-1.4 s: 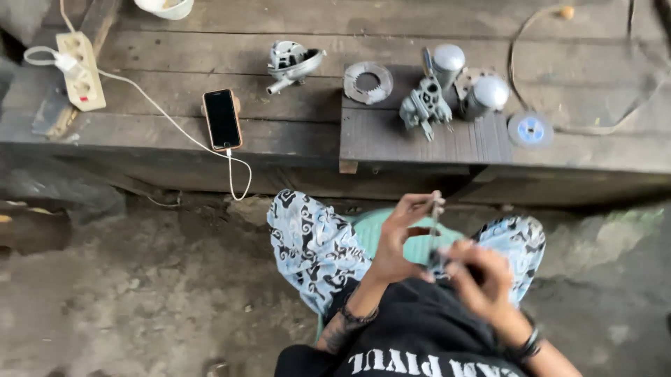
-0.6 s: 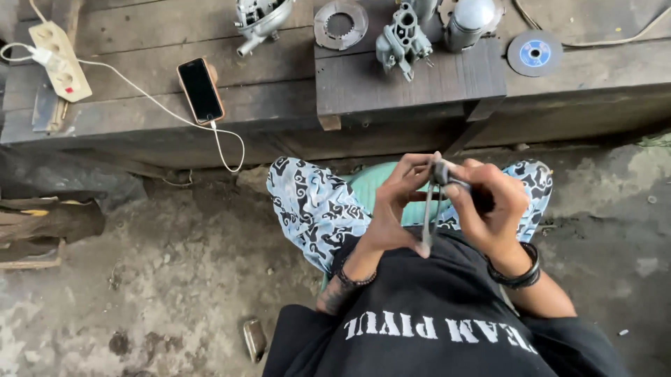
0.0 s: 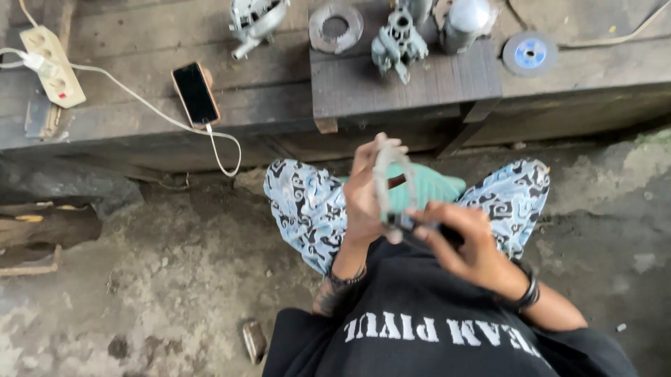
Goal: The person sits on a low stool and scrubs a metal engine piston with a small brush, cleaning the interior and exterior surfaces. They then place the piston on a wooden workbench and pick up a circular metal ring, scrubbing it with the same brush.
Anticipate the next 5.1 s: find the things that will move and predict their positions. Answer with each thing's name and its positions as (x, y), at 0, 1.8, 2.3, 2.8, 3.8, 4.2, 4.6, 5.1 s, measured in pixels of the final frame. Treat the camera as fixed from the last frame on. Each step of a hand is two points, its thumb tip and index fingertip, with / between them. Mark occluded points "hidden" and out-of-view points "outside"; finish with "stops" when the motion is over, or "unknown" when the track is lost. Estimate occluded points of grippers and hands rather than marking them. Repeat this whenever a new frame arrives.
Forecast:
flat metal ring with outer tabs: (394, 190) (455, 184) (463, 174) (465, 168) (401, 203) (390, 200) (392, 211) (393, 211)
small brush with dark blue handle: (440, 230) (453, 194) (458, 185) (455, 179) (417, 211) (463, 196) (469, 211) (470, 235)
right hand: (413, 228)/(412, 220) (443, 192)/(439, 191) (449, 185)/(445, 180) (442, 183)/(441, 182) (428, 221)/(403, 200) (449, 193)/(444, 183) (446, 205)/(440, 203) (452, 224)/(448, 228)

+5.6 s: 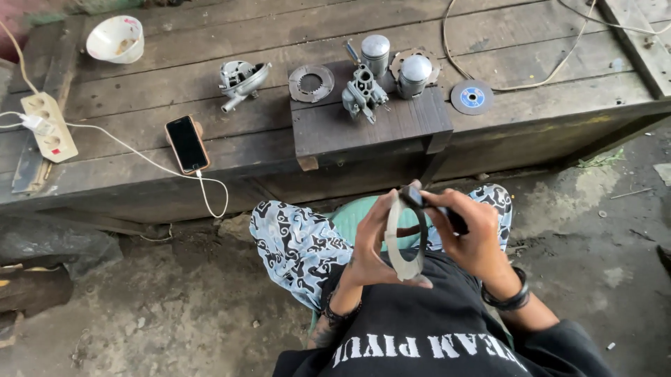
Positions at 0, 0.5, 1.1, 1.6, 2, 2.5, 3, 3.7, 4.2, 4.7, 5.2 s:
flat metal ring with outer tabs: (406, 236) (402, 236) (411, 233) (393, 217) (400, 226) (397, 232) (381, 217) (397, 226) (382, 216) (396, 221) (385, 214)
small brush with dark blue handle: (445, 213) (439, 218) (447, 210) (432, 246) (440, 228) (437, 232) (429, 236) (438, 234) (432, 246) (437, 231) (423, 242)
left hand: (425, 290)/(396, 187) (417, 286)/(397, 182) (415, 289)/(415, 194) (402, 272)/(406, 183) (405, 278)/(409, 183) (405, 282)/(398, 179) (409, 262)/(367, 165) (413, 278)/(385, 174) (400, 275)/(393, 180) (418, 263)/(379, 168) (412, 262)/(376, 172)
right hand: (426, 212)/(422, 203) (418, 220)/(418, 222) (424, 219)/(420, 216) (412, 238)/(414, 241) (411, 231)/(414, 230) (414, 229)/(421, 229) (408, 234)/(410, 233) (415, 231)/(420, 231) (411, 242)/(415, 242) (415, 233)/(414, 232) (402, 240)/(399, 241)

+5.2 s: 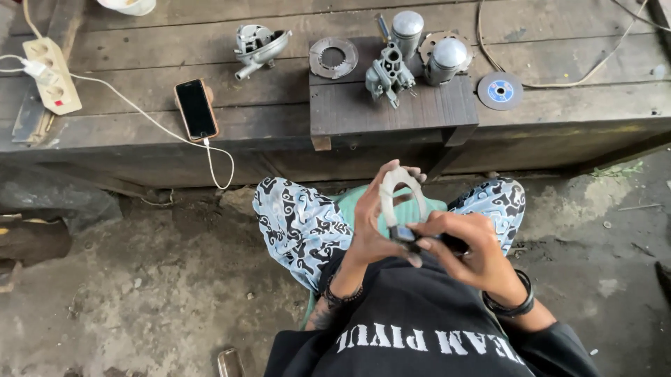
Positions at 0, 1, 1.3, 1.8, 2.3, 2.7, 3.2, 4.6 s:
flat metal ring with outer tabs: (403, 207) (390, 216) (396, 214) (396, 210) (397, 225) (406, 210) (413, 221) (408, 220)
small brush with dark blue handle: (440, 241) (468, 254) (477, 220) (471, 227) (465, 216) (456, 215) (448, 217) (447, 208)
left hand: (426, 261)/(397, 161) (416, 276)/(367, 172) (413, 282)/(379, 176) (398, 279)/(382, 170) (410, 290)/(377, 174) (426, 267)/(403, 166) (431, 270)/(409, 170) (407, 280)/(423, 193)
right hand: (418, 237)/(415, 238) (439, 237)/(438, 246) (450, 209)/(438, 209) (450, 224)/(430, 216) (444, 207)/(440, 213) (436, 214)/(432, 201) (435, 215)/(421, 204) (428, 203)/(416, 188)

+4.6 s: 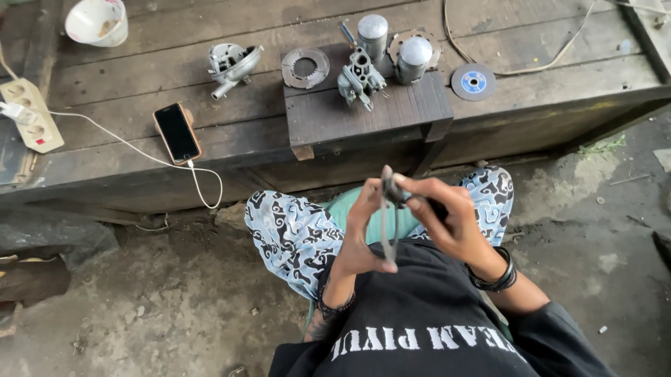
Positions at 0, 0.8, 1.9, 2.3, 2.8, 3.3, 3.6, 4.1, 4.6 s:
flat metal ring with outer tabs: (389, 218) (394, 220) (400, 215) (396, 217) (395, 218) (387, 216) (399, 227) (388, 216) (409, 218)
small brush with dark blue handle: (425, 201) (433, 222) (463, 159) (424, 214) (420, 202) (424, 235) (427, 214) (418, 209) (433, 199)
left hand: (394, 277)/(402, 189) (389, 276)/(396, 174) (386, 266)/(405, 177) (378, 274)/(400, 176) (391, 275)/(391, 172) (387, 269)/(392, 173) (404, 278)/(391, 172) (397, 273)/(396, 172) (415, 280)/(406, 171)
right hand: (406, 199)/(392, 186) (411, 220)/(399, 215) (424, 200)/(427, 200) (410, 230)/(419, 229) (407, 216)/(406, 196) (405, 233)/(404, 228) (411, 214)/(407, 194) (409, 209)/(401, 191) (426, 197)/(418, 175)

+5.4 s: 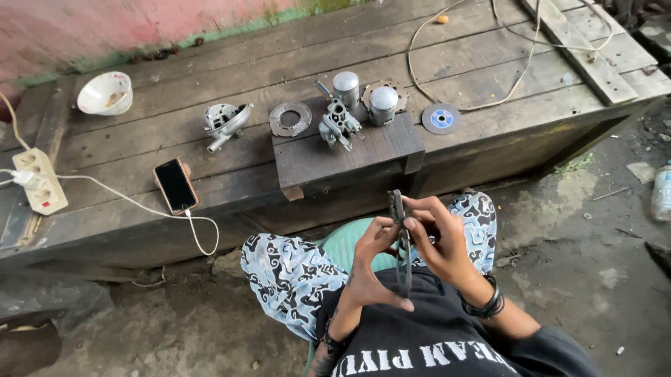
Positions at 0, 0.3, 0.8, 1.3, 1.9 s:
flat metal ring with outer tabs: (404, 251) (394, 245) (381, 241) (394, 246) (399, 247)
small brush with dark blue handle: (413, 218) (417, 214) (404, 230) (410, 218) (415, 225)
left hand: (416, 312)/(406, 212) (408, 291)/(387, 197) (398, 286)/(383, 203) (410, 298)/(394, 208) (415, 298)/(394, 207)
right hand: (410, 216)/(404, 201) (417, 215)/(410, 194) (398, 228)/(390, 211) (405, 217)/(396, 202) (409, 223)/(399, 210)

